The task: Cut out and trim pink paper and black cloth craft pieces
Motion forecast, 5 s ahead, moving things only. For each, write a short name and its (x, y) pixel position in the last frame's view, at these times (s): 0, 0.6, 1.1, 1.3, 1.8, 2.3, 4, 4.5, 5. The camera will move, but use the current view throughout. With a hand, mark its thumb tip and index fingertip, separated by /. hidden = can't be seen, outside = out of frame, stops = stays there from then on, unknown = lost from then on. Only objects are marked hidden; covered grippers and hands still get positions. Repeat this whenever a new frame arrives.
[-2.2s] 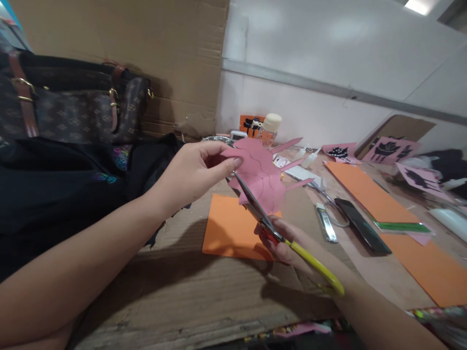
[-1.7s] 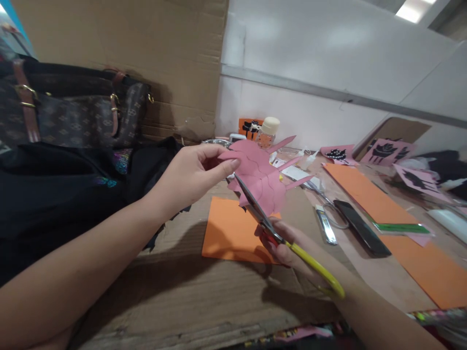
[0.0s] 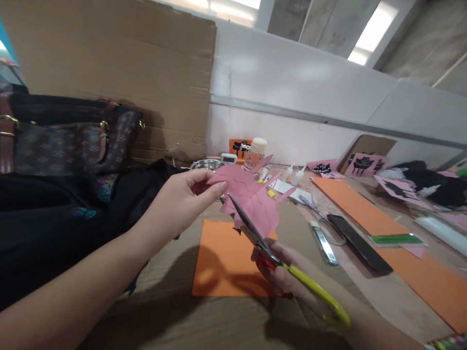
scissors with yellow and red handles: (270, 256) (270, 254) (272, 254) (270, 253) (262, 248) (272, 253) stops

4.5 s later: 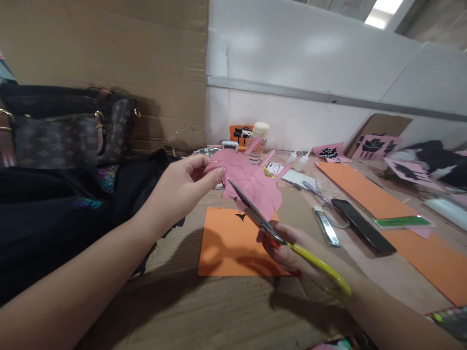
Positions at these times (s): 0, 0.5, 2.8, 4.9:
large pink paper cutout: (248, 181) (248, 180) (248, 176) (247, 170)

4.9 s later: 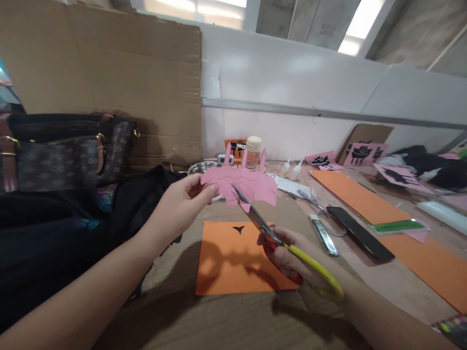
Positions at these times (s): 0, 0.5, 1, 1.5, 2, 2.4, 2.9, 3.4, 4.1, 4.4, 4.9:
large pink paper cutout: (239, 184) (240, 183) (239, 182) (224, 198) (217, 189) (237, 196) (253, 219) (250, 227) (240, 199) (250, 189) (252, 192)
scissors with yellow and red handles: hidden hidden (272, 233) (259, 244) (278, 205) (277, 204) (282, 206) stops
small pink paper piece: hidden hidden hidden hidden hidden hidden hidden hidden (282, 204) (291, 197) (275, 205)
left hand: (220, 186)/(218, 190) (221, 186)/(218, 193) (222, 187)/(222, 187) (216, 189)/(212, 188) (214, 193)/(208, 196) (234, 205)/(224, 212) (247, 223)/(242, 223) (250, 232)/(242, 235) (242, 203)/(237, 202) (252, 186)/(247, 181) (222, 253)/(216, 224)

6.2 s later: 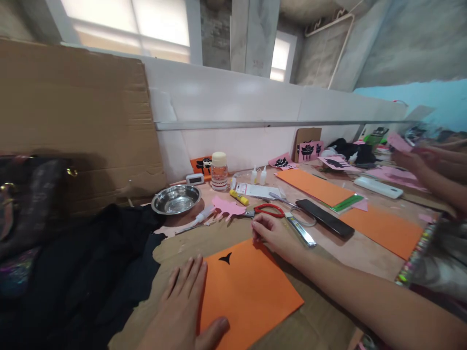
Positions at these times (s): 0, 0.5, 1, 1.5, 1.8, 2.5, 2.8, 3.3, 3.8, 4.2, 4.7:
small pink paper piece: (253, 222) (254, 224) (245, 234) (237, 256) (231, 274) (216, 259) (211, 267) (216, 262) (215, 266) (216, 267) (213, 264)
orange sheet with a small black motif: (243, 292) (246, 291) (239, 295) (239, 299) (231, 310) stops
left hand: (218, 318)/(203, 267) (211, 320)/(199, 275) (212, 342)/(199, 278) (221, 341)/(207, 279) (216, 316)/(216, 287) (216, 263)/(214, 278) (214, 267)/(209, 283) (212, 259)/(214, 271) (213, 263)/(211, 275) (215, 262)/(214, 276) (217, 275)/(214, 281)
right hand: (249, 222)/(255, 230) (249, 223)/(253, 230) (243, 231)/(246, 242) (236, 253)/(240, 263) (232, 268)/(235, 282) (226, 247)/(215, 242) (220, 273)/(204, 262) (216, 254)/(220, 262) (218, 251)/(216, 259) (213, 274)/(206, 266) (215, 271)/(218, 273)

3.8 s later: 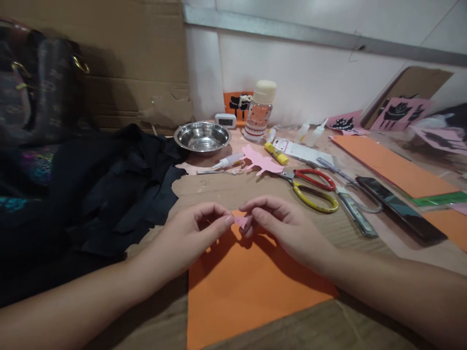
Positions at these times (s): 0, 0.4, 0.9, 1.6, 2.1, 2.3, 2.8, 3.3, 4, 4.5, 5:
small pink paper piece: (241, 222) (242, 223) (238, 219) (233, 213) (232, 213) (233, 214) (235, 218) (237, 224) stops
orange sheet with a small black motif: (252, 275) (252, 275) (252, 275) (248, 251) (260, 235) (265, 233) (283, 220) (289, 226) stops
yellow glue stick: (276, 154) (276, 154) (276, 154) (276, 154) (276, 154) (276, 154) (276, 154) (276, 154) (272, 149) (281, 145) (292, 141)
left hand: (238, 218)/(232, 228) (242, 218)/(237, 231) (241, 232)/(236, 235) (233, 211)/(229, 219) (237, 215)/(231, 218) (238, 216)/(231, 220) (238, 218)/(230, 225) (238, 223)/(231, 230) (236, 225)/(233, 235) stops
right hand: (251, 208)/(244, 214) (239, 232)/(230, 218) (240, 227)/(242, 230) outside/(251, 249) (274, 291)/(259, 220) (280, 282)/(265, 219) (298, 251)/(285, 207) (307, 159)/(295, 156) (271, 151)/(272, 146) unknown

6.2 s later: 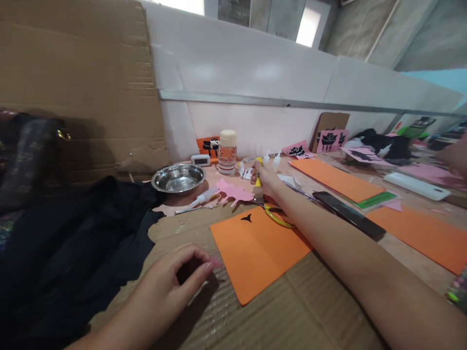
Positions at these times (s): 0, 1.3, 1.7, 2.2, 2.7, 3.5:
small pink paper piece: (217, 263) (215, 263) (214, 269) (200, 282) (202, 309) outside
yellow glue stick: (258, 172) (254, 184) stops
white glue bottle with nozzle: (207, 195) (194, 199) (230, 191) (227, 250) (219, 280) outside
left hand: (214, 264)/(212, 275) (212, 260)/(212, 271) (212, 267)/(213, 275) (198, 284)/(197, 294) (183, 343)/(192, 334) outside
right hand: (247, 162)/(247, 162) (193, 200)/(189, 196) (211, 208)/(218, 198) (194, 294)/(212, 279) (202, 312)/(212, 301) outside

